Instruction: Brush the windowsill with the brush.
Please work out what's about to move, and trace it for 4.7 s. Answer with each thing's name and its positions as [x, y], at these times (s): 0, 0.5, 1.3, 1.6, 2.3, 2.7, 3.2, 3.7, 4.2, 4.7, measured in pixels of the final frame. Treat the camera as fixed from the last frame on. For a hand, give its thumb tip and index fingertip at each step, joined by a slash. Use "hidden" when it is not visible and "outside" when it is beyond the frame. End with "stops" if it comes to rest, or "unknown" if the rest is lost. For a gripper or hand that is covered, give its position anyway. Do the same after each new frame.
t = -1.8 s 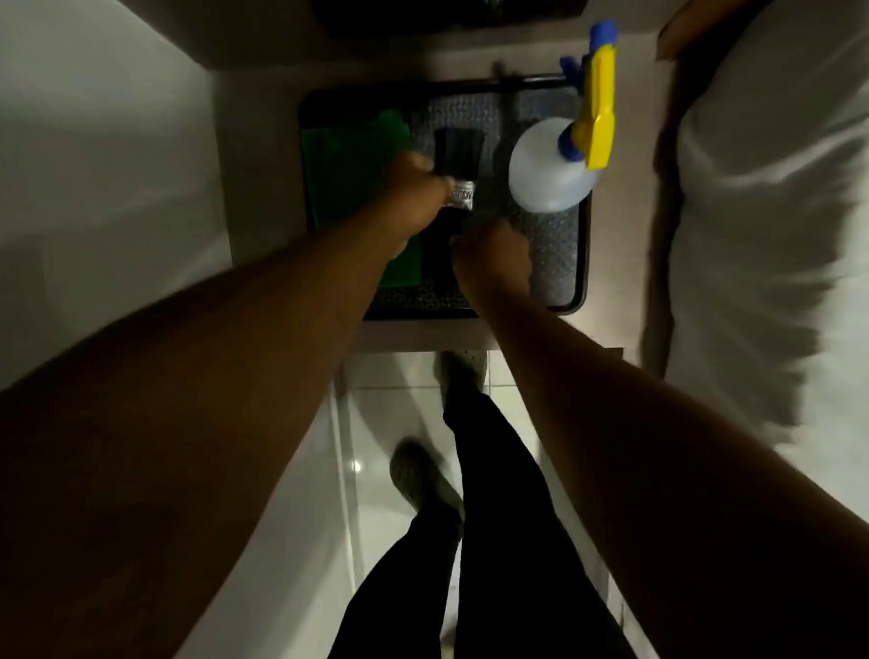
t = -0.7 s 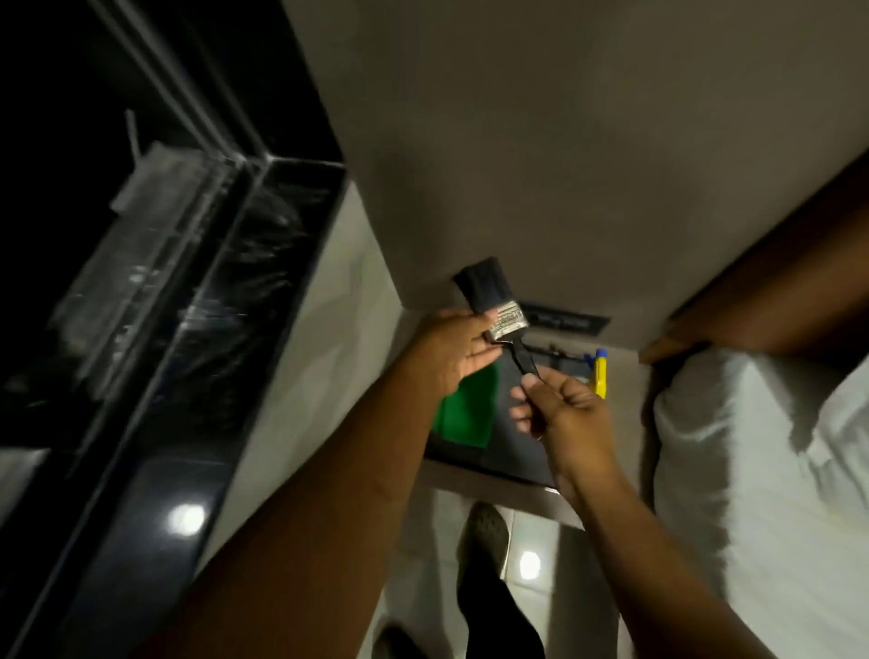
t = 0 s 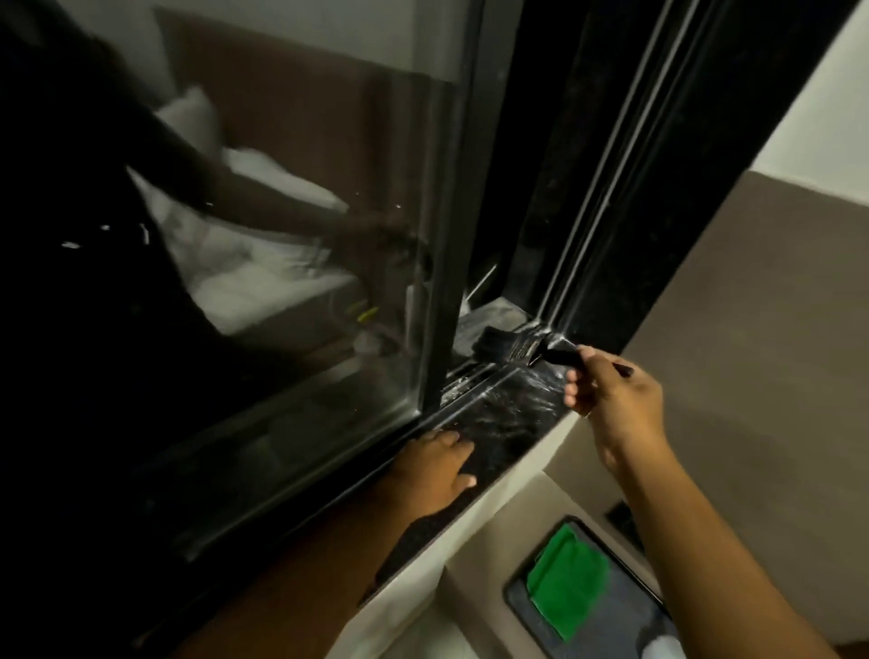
black paintbrush with metal ferrule: [525, 351] [477, 362] [490, 341] [501, 335] [484, 353] [499, 343] [470, 346] [491, 352] [478, 331] [534, 319]
left hand: [473, 475]/[469, 436] [460, 497]/[463, 464] [458, 494]/[462, 458] [458, 493]/[463, 456] [460, 491]/[463, 456] [461, 491]/[465, 454] [461, 493]/[464, 456] [460, 493]/[464, 456] [463, 495]/[472, 461] [463, 497]/[473, 457]
right hand: [584, 351]/[572, 353] [493, 334]/[496, 346] [495, 317]/[498, 328] [508, 316]/[516, 326] [500, 327]/[505, 335] [513, 325]/[518, 334] [482, 327]/[483, 335] [502, 330]/[505, 331] [486, 305]/[494, 313] [540, 301]/[545, 302]

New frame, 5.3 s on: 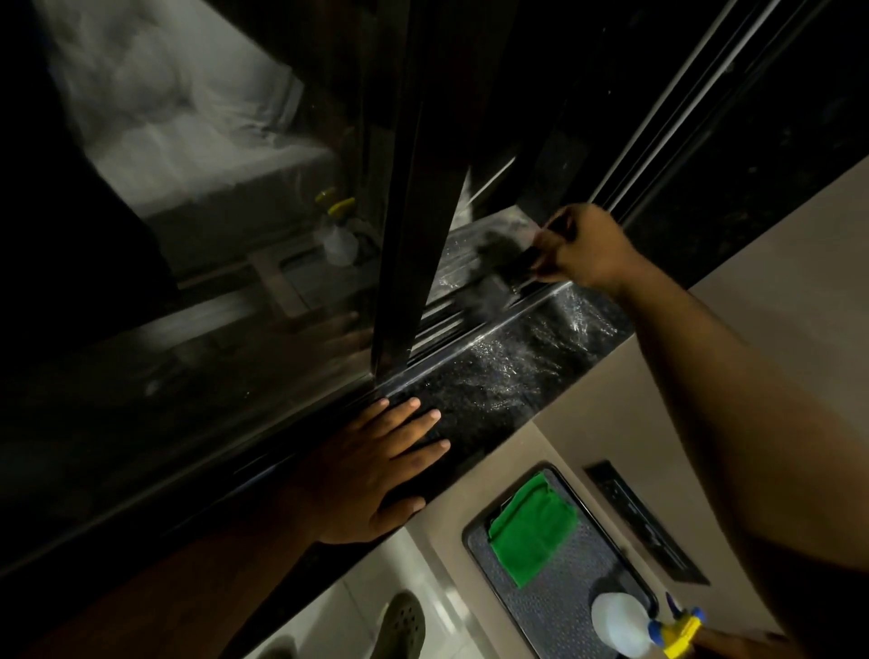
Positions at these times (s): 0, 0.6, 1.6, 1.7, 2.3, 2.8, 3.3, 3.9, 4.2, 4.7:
black paintbrush with metal ferrule: [511, 276] [576, 244] [463, 291] [487, 293] [581, 239] [536, 289] [450, 437] [218, 564] [178, 601] [172, 597]
left hand: [421, 495]/[442, 438] [422, 492]/[443, 435] [421, 494]/[442, 437] [420, 494]/[441, 437] [421, 494]/[443, 436] [449, 457]/[449, 415] [451, 403]/[442, 392] [198, 548]/[213, 530] [155, 580]/[175, 550] [452, 510]/[442, 482]
right hand: [540, 236]/[542, 241] [606, 218]/[615, 216] [493, 247]/[501, 257] [514, 257]/[513, 267] [609, 220]/[610, 200] [578, 263]/[575, 276] [428, 512]/[459, 450] [223, 596]/[217, 598] [182, 634]/[184, 632] [515, 523]/[511, 539]

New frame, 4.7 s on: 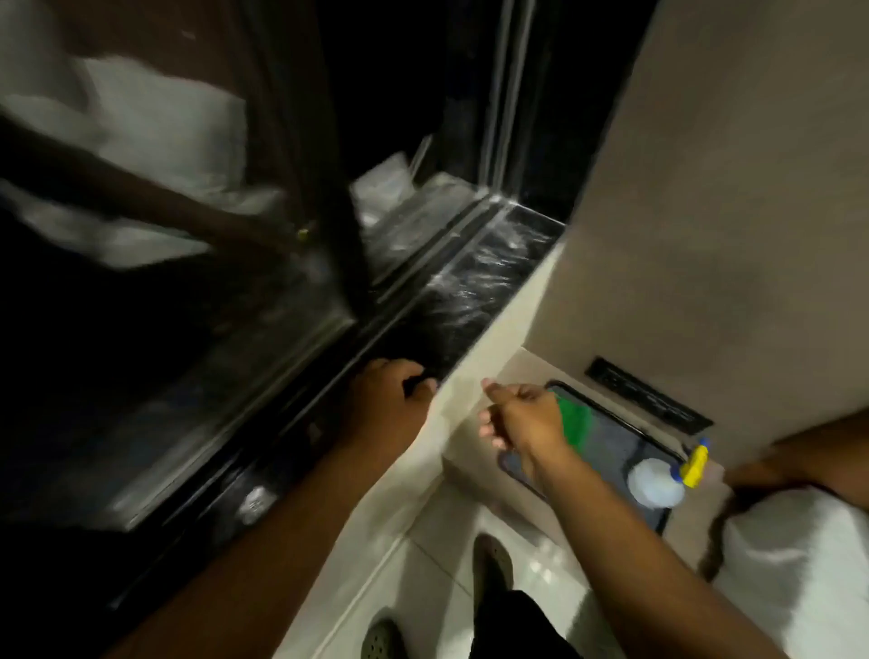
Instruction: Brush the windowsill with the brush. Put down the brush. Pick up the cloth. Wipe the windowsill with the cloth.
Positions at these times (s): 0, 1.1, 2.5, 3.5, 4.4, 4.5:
green cloth: [570, 424] [567, 412] [482, 294] [497, 261] [485, 270] [508, 247]
left hand: [428, 384]/[419, 373] [551, 411]/[547, 416] [410, 365]/[387, 357] [413, 379]/[397, 351] stops
right hand: [484, 384]/[487, 398] [587, 413]/[585, 402] [461, 292]/[493, 272] [487, 268]/[478, 240] [484, 277]/[470, 254] [498, 251]/[492, 225]

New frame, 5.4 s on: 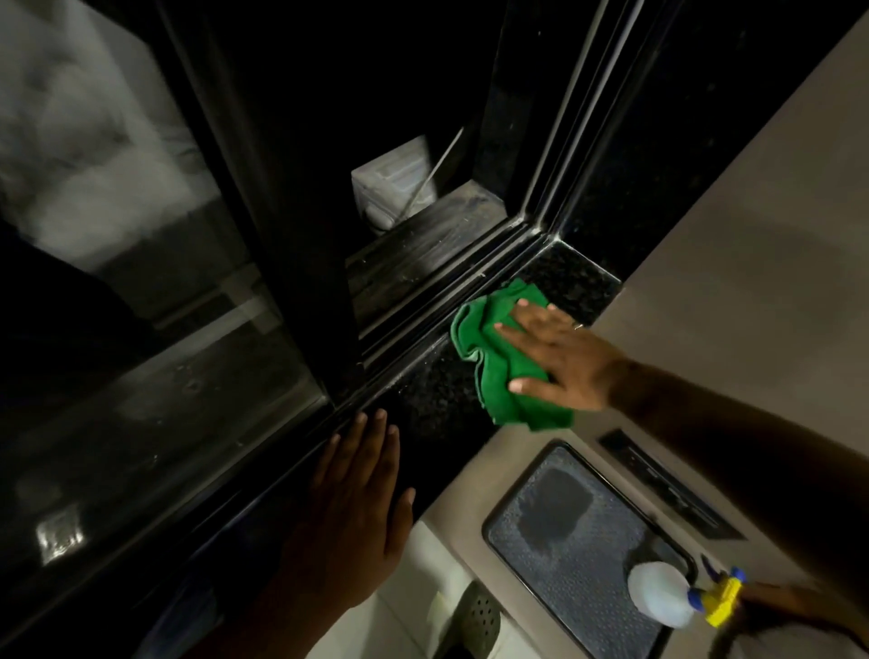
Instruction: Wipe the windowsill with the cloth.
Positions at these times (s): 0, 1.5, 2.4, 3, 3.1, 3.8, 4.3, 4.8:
green cloth: [512, 356] [534, 332] [407, 451] [442, 416] [434, 423] [464, 394] [470, 379] [578, 281]
left hand: [405, 492]/[387, 437] [405, 486]/[389, 429] [446, 458]/[462, 402] [477, 407]/[498, 363] [463, 419]/[483, 370] [504, 377]/[498, 330] [407, 489]/[390, 429] [410, 484]/[420, 426]
right hand: [516, 384]/[502, 323] [501, 322]/[531, 293] [524, 316]/[537, 280] [529, 311]/[537, 280] [528, 311]/[538, 278] [536, 282]/[537, 271] [413, 388]/[446, 339] [538, 276]/[563, 254]

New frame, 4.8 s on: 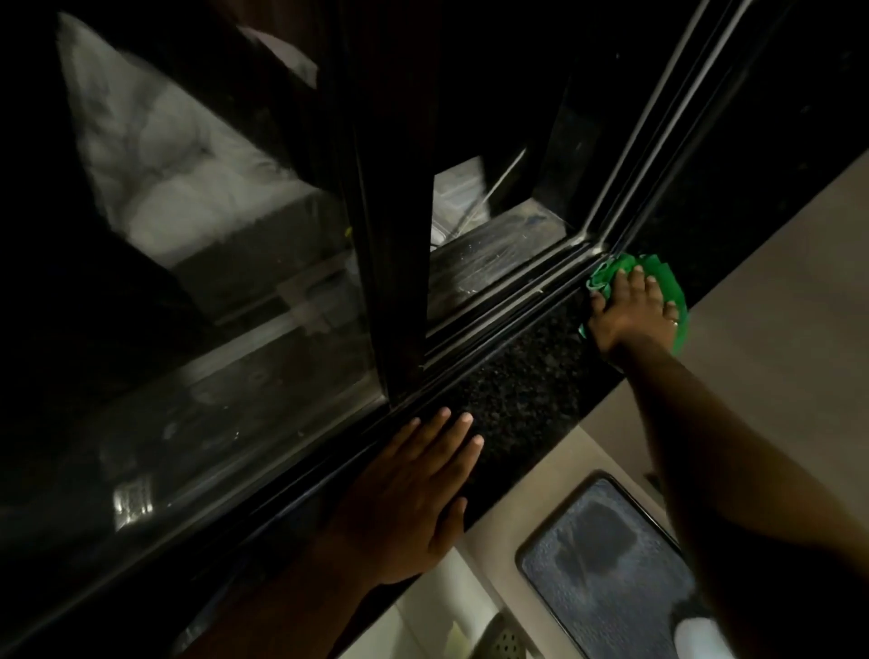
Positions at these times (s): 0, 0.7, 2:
left hand: [459, 494]/[471, 437] [460, 497]/[470, 436] [490, 473]/[487, 432]
right hand: [596, 296]/[623, 276] [595, 314]/[598, 288] [675, 295]/[686, 303]

